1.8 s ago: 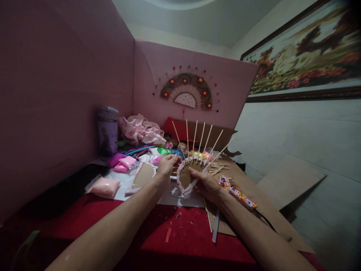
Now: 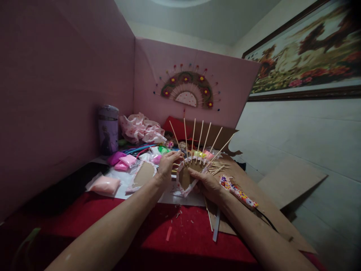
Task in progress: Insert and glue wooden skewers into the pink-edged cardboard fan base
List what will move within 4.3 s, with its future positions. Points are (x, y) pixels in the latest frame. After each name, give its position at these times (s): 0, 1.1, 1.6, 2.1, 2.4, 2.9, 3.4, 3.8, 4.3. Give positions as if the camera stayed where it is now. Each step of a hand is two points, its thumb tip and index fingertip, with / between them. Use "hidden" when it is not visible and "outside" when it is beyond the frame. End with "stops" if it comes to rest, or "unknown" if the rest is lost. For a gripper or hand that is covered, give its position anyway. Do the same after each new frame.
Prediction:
pink-edged cardboard fan base with skewers: (189, 175) (190, 156) (182, 150) (184, 153) (193, 159) (195, 162) stops
floral hot glue gun: (235, 191) (235, 191) (235, 185) (250, 165) (224, 157) (219, 159) stops
left hand: (183, 153)/(182, 157) (192, 157)/(186, 157) (185, 153)/(180, 151) (188, 155)/(184, 157) (195, 159)/(193, 162) (198, 164)/(199, 163) (201, 165)/(199, 167) stops
right hand: (188, 169)/(188, 173) (192, 163)/(192, 166) (235, 188)/(229, 181) (237, 173)/(238, 178) (216, 167)/(225, 178) (209, 166)/(218, 181) stops

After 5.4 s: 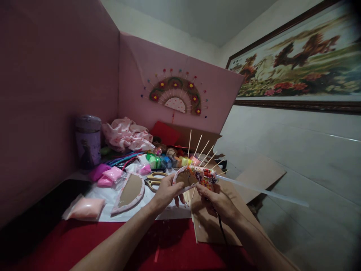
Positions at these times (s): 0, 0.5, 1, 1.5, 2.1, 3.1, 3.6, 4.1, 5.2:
pink-edged cardboard fan base with skewers: (184, 179) (184, 179) (184, 179) (184, 179) (184, 179) (184, 181) (185, 181) (175, 172) (200, 164)
floral hot glue gun: (206, 178) (205, 179) (205, 179) (204, 179) (206, 179) (205, 177) (204, 176) hidden (220, 198)
left hand: (189, 182)/(188, 181) (189, 182)/(188, 181) (188, 183)/(188, 181) (188, 182)/(188, 181) (188, 182)/(188, 181) (188, 185)/(187, 184) (188, 185)/(187, 183) (178, 175)/(176, 175) (175, 179)/(177, 181)

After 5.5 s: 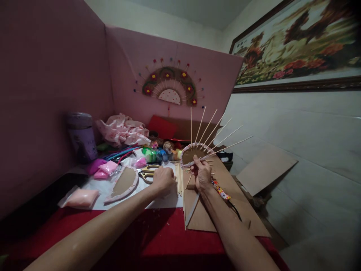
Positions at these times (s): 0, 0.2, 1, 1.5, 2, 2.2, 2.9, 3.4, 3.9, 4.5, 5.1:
pink-edged cardboard fan base with skewers: (193, 155) (194, 155) (196, 156) (178, 163) (167, 175) stops
wooden skewer: hidden hidden hidden (151, 148) (136, 152) (134, 154) (140, 153) stops
left hand: (173, 177)/(174, 180) (174, 177)/(174, 177) (170, 175)/(171, 173) (158, 150)/(155, 156) (150, 153)/(147, 158) (151, 154)/(147, 157) (152, 155)/(149, 161) (153, 156)/(150, 161) (153, 156)/(150, 161) (154, 156)/(149, 161) (153, 155)/(151, 159)
right hand: (194, 156)/(196, 162) (193, 156)/(195, 162) (197, 155)/(198, 163) (179, 164)/(180, 171) (168, 173)/(172, 181) (168, 173)/(171, 180) (169, 173)/(171, 181) (168, 175)/(170, 182) stops

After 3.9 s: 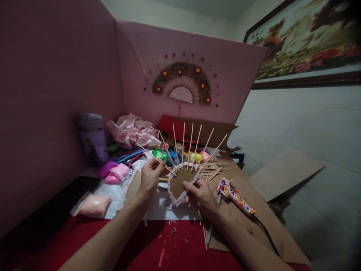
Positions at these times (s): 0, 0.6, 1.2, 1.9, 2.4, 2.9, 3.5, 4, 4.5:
left hand: (168, 161)/(163, 166) (169, 161)/(163, 166) (168, 160)/(165, 163) (171, 162)/(170, 161) (172, 163)/(171, 162) (168, 158)/(169, 159) stops

